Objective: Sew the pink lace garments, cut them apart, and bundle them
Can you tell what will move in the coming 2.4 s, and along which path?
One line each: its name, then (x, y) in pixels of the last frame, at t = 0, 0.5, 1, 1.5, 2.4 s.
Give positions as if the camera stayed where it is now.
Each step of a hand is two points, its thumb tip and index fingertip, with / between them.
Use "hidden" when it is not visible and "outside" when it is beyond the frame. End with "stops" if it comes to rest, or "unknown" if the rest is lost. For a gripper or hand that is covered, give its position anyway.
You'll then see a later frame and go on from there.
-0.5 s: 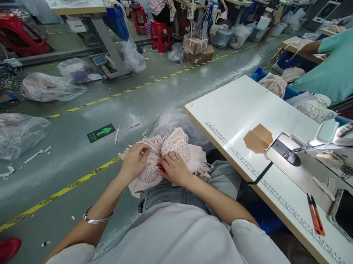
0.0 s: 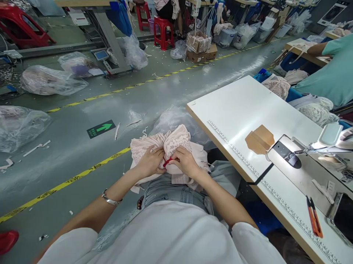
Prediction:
red fabric tie strip: (167, 162) (172, 159) (173, 159) (166, 162) (228, 216)
left hand: (164, 169)/(167, 156) (164, 163)/(166, 158) (166, 160)/(167, 165) (163, 158)/(163, 162) (165, 184)/(168, 188)
right hand: (166, 160)/(173, 162) (178, 149)/(181, 155) (177, 154)/(178, 157) (165, 163)/(166, 166) (264, 229)/(260, 233)

